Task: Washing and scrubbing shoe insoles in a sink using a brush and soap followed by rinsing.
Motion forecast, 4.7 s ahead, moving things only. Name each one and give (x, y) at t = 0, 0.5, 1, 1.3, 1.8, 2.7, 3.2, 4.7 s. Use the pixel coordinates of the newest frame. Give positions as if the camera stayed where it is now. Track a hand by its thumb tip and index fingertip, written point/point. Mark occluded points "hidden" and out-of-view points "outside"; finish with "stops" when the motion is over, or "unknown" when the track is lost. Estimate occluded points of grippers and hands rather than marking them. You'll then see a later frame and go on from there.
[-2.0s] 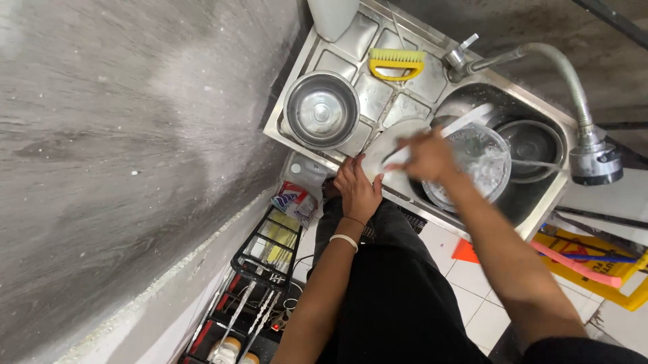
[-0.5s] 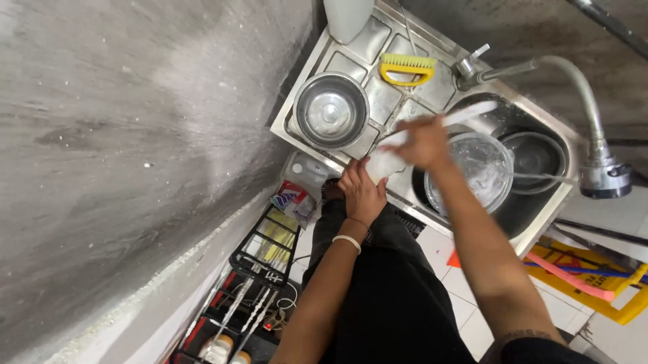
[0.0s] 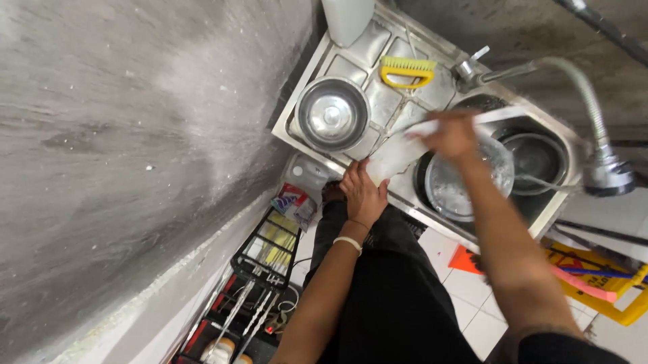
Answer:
white long-handled brush: (464, 120) (455, 130) (490, 123) (482, 121) (431, 149) (407, 140) (449, 123) (443, 151)
left hand: (387, 181)/(367, 160) (388, 180)/(368, 159) (386, 180)/(367, 159) (385, 181)/(365, 160) (384, 181)/(364, 159) (378, 185)/(357, 157) (379, 184)/(363, 160) (375, 193)/(364, 160)
right hand: (412, 136)/(425, 124) (387, 150)/(407, 132) (430, 143)/(448, 131) (419, 146)/(437, 131) (382, 180)/(395, 163) (360, 178)/(369, 158) (400, 146)/(415, 129) (391, 176)/(402, 161)

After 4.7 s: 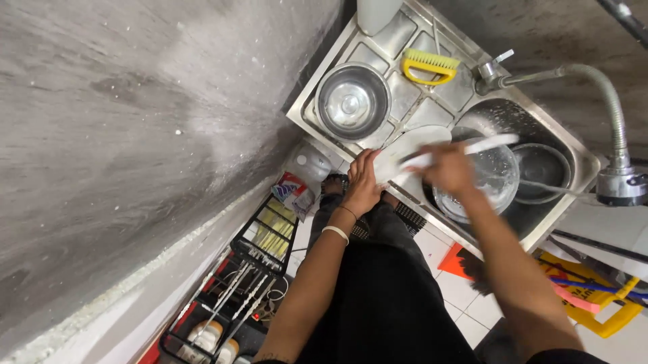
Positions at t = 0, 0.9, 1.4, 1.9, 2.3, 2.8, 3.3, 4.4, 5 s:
off-white shoe insole: (403, 152) (405, 152) (408, 151) (401, 157) (402, 155) (407, 153) (409, 155) (425, 159) (447, 199)
white long-handled brush: (460, 150) (442, 153) (503, 124) (428, 140) (466, 126) (449, 156) (500, 148) (473, 155) (518, 257)
left hand: (386, 186)/(380, 151) (388, 183)/(379, 149) (389, 183)/(379, 149) (389, 183)/(378, 148) (390, 183)/(379, 150) (392, 184)/(379, 149) (392, 183)/(381, 151) (399, 189)/(388, 158) (427, 204)/(425, 210)
right hand: (405, 169)/(417, 156) (387, 178)/(400, 161) (446, 130)/(464, 121) (376, 168)/(389, 150) (406, 143)/(418, 128) (397, 176)/(405, 163) (447, 149)/(462, 140) (441, 165)/(468, 139) (517, 296)/(508, 252)

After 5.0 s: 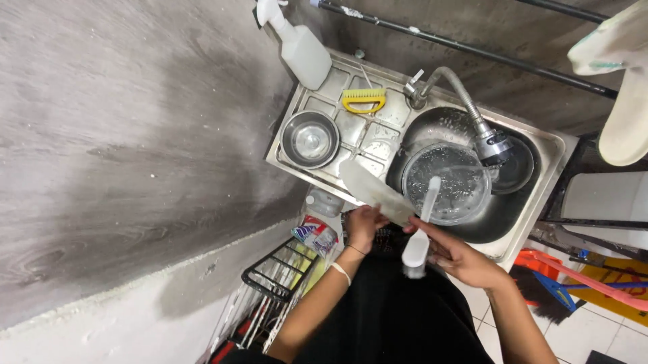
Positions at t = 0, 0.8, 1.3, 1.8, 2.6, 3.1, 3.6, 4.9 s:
off-white shoe insole: (377, 193) (372, 188) (363, 183) (351, 185) stops
white long-handled brush: (423, 224) (474, 212) (487, 217) (397, 179) (398, 184) (400, 185) (405, 177) (412, 179)
left hand: (379, 205)/(380, 211) (355, 190)/(350, 190) (376, 216)/(371, 195) (357, 213)/(359, 190) (359, 215)/(358, 190) (361, 213)/(358, 190) (361, 212)/(358, 190) (368, 212)/(365, 185)
right hand: (434, 260)/(411, 221) (455, 206)/(460, 192) (469, 200)/(475, 193) (362, 192)/(359, 179) (365, 188)/(363, 182) (365, 182)/(364, 172) (370, 187)/(365, 173) (384, 166)/(382, 157)

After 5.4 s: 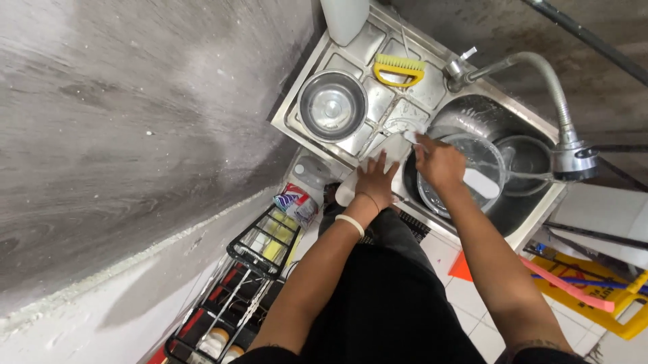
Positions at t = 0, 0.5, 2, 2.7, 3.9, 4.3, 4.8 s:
white long-handled brush: (451, 165) (438, 165) (443, 160) (433, 185) (445, 173) (441, 179) (454, 172)
left hand: (395, 198)/(396, 162) (393, 201)/(395, 163) (384, 200)/(395, 162) (380, 202)/(394, 161) (381, 200)/(395, 162) (370, 183)/(378, 148) (366, 180)/(375, 146)
right hand: (419, 149)/(417, 142) (403, 151)/(400, 141) (409, 150)/(405, 138) (407, 161)/(411, 150) (416, 152)/(418, 141) (404, 167)/(405, 158) (420, 161)/(418, 149)

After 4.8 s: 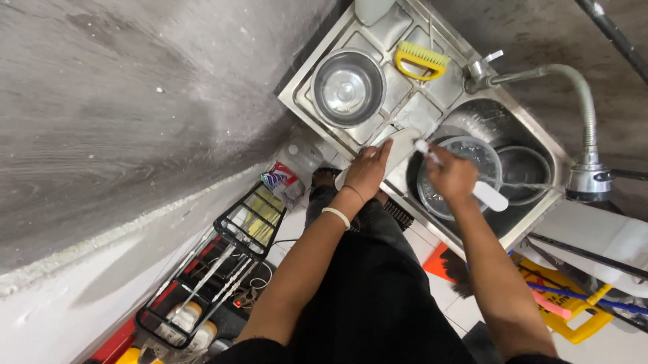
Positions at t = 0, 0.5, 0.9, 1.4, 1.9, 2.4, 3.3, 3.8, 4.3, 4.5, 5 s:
off-white shoe insole: (380, 160) (381, 160) (383, 161) (379, 163) (381, 162) (378, 159) (389, 161) (373, 175) (444, 192) (505, 202) (538, 193)
white long-handled brush: (462, 176) (458, 180) (440, 189) (450, 179) (443, 166) (431, 169) (433, 190) (442, 150) (412, 125) stops
left hand: (372, 173)/(386, 139) (368, 175)/(387, 140) (369, 176)/(388, 141) (375, 179)/(396, 160) (381, 180)/(400, 161) (373, 184)/(388, 145) (373, 185)/(387, 148) (368, 181)/(369, 166) (432, 200)/(436, 191) (506, 209)/(522, 190) (540, 182)/(547, 178)
right hand: (429, 161)/(429, 148) (428, 164)/(428, 152) (402, 182)/(406, 177) (424, 154)/(427, 144) (413, 153)/(412, 141) (398, 155)/(398, 143) (404, 187)/(411, 182) (424, 150)/(421, 139) (498, 161)/(477, 146) (550, 183)/(550, 170) (562, 186)/(534, 195)

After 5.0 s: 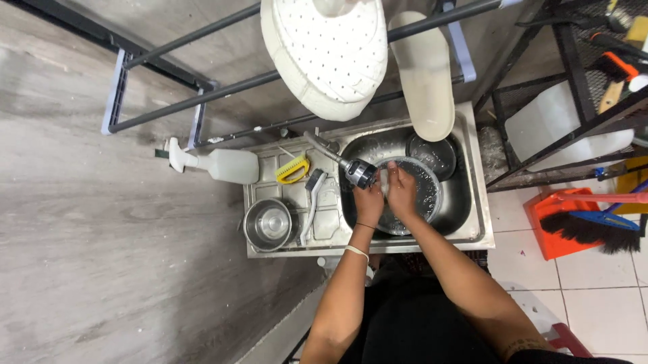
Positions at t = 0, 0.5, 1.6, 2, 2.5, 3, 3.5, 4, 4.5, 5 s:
off-white shoe insole: (385, 183) (374, 198) (382, 187) (354, 191) (395, 185) (399, 190) (365, 194) (383, 193) (398, 181) (379, 188)
left hand: (376, 178)/(379, 171) (352, 182)/(353, 174) (363, 184)/(357, 174) (347, 197)/(339, 189) (381, 187)/(380, 184) (343, 184)/(346, 180) (339, 192)/(339, 187) (364, 186)/(353, 184) (399, 200)/(396, 184) (343, 207)/(348, 204)
right hand: (392, 166)/(386, 185) (377, 177)/(374, 177) (419, 174)/(417, 174) (385, 189)/(385, 173) (427, 186)/(423, 170) (438, 186)/(438, 176) (380, 183)/(410, 159) (379, 187)/(381, 184) (387, 165)/(396, 159) (371, 160)/(371, 180)

